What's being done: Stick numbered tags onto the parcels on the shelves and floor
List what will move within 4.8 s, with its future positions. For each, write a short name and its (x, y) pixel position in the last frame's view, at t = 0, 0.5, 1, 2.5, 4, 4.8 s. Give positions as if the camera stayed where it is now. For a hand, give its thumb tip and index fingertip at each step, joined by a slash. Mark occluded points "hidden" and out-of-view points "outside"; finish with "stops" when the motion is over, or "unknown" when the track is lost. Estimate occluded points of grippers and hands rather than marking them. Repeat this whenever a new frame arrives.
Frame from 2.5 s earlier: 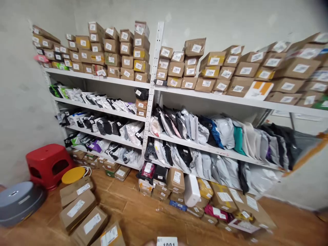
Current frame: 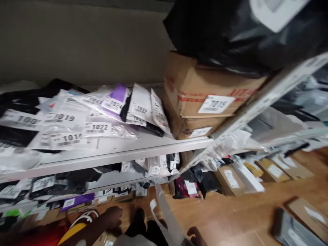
strip of numbered tags: hidden (172, 242) (139, 229) (155, 197) (143, 191) (139, 194)
white tag numbered 1001: hidden hidden hidden hidden (144, 188) (138, 191)

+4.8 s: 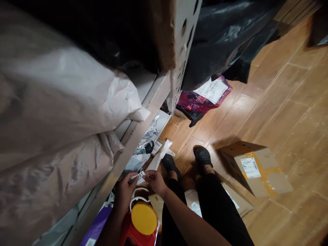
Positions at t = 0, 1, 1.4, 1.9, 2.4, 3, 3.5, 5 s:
strip of numbered tags: (144, 178) (145, 182) (149, 161) (146, 159) (150, 169) (159, 147) (160, 149) (152, 151)
white tag numbered 1001: (139, 177) (131, 172) hidden hidden hidden hidden hidden hidden
white tag numbered 1002: hidden (142, 178) (147, 159) (142, 152) (142, 152) hidden hidden hidden
white tag numbered 1003: hidden hidden hidden hidden (149, 166) (158, 143) (159, 144) (150, 145)
left hand: (137, 177)/(137, 176) (129, 168)/(130, 166) (136, 156)/(142, 148) (141, 151)/(140, 149) (141, 152)/(139, 147) (144, 142)/(145, 144) (143, 144)/(146, 145) (146, 144)/(145, 143)
right hand: (141, 175)/(143, 178) (141, 173)/(150, 178) (149, 156)/(148, 157) (140, 150)/(146, 155) (149, 156)/(156, 164) (159, 143)/(157, 142) (159, 143)/(157, 144) (149, 142)/(152, 147)

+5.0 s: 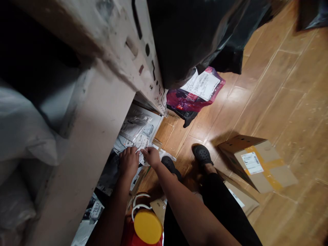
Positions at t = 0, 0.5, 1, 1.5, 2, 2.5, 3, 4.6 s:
strip of numbered tags: (145, 159) (146, 165) (161, 173) (164, 188) (155, 178) (149, 170) (149, 168) hidden
white tag numbered 1006: hidden hidden (157, 168) (160, 184) (151, 174) (147, 166) (146, 165) hidden
left hand: (138, 151)/(137, 151) (138, 151)/(136, 152) (137, 151)/(136, 147) (138, 153)/(140, 150) (141, 159)/(142, 151) (141, 157)/(142, 152) (137, 156)/(141, 154) (135, 141)/(136, 140)
right hand: (141, 149)/(144, 154) (144, 153)/(149, 160) (159, 163)/(164, 171) (164, 178)/(167, 184) (155, 165)/(155, 168) (143, 152)/(144, 157) (145, 149)/(145, 155) unknown

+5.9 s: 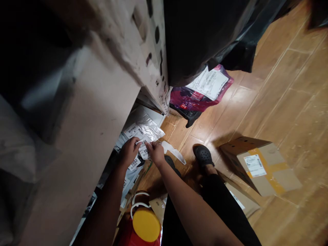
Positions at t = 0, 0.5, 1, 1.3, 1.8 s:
strip of numbered tags: (145, 152) (144, 152) (145, 152) (145, 152) (150, 161)
right hand: (145, 142)/(149, 150) (147, 145)/(146, 148) (147, 144)/(148, 148) (147, 144)/(148, 149) (148, 149)/(155, 158)

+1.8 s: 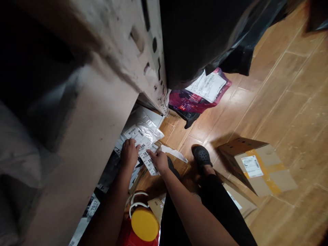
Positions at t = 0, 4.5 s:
strip of numbered tags: (149, 162) (167, 165)
left hand: (138, 144)/(136, 143) (156, 177)/(156, 175)
right hand: (147, 150)/(154, 158) (171, 164)/(171, 166)

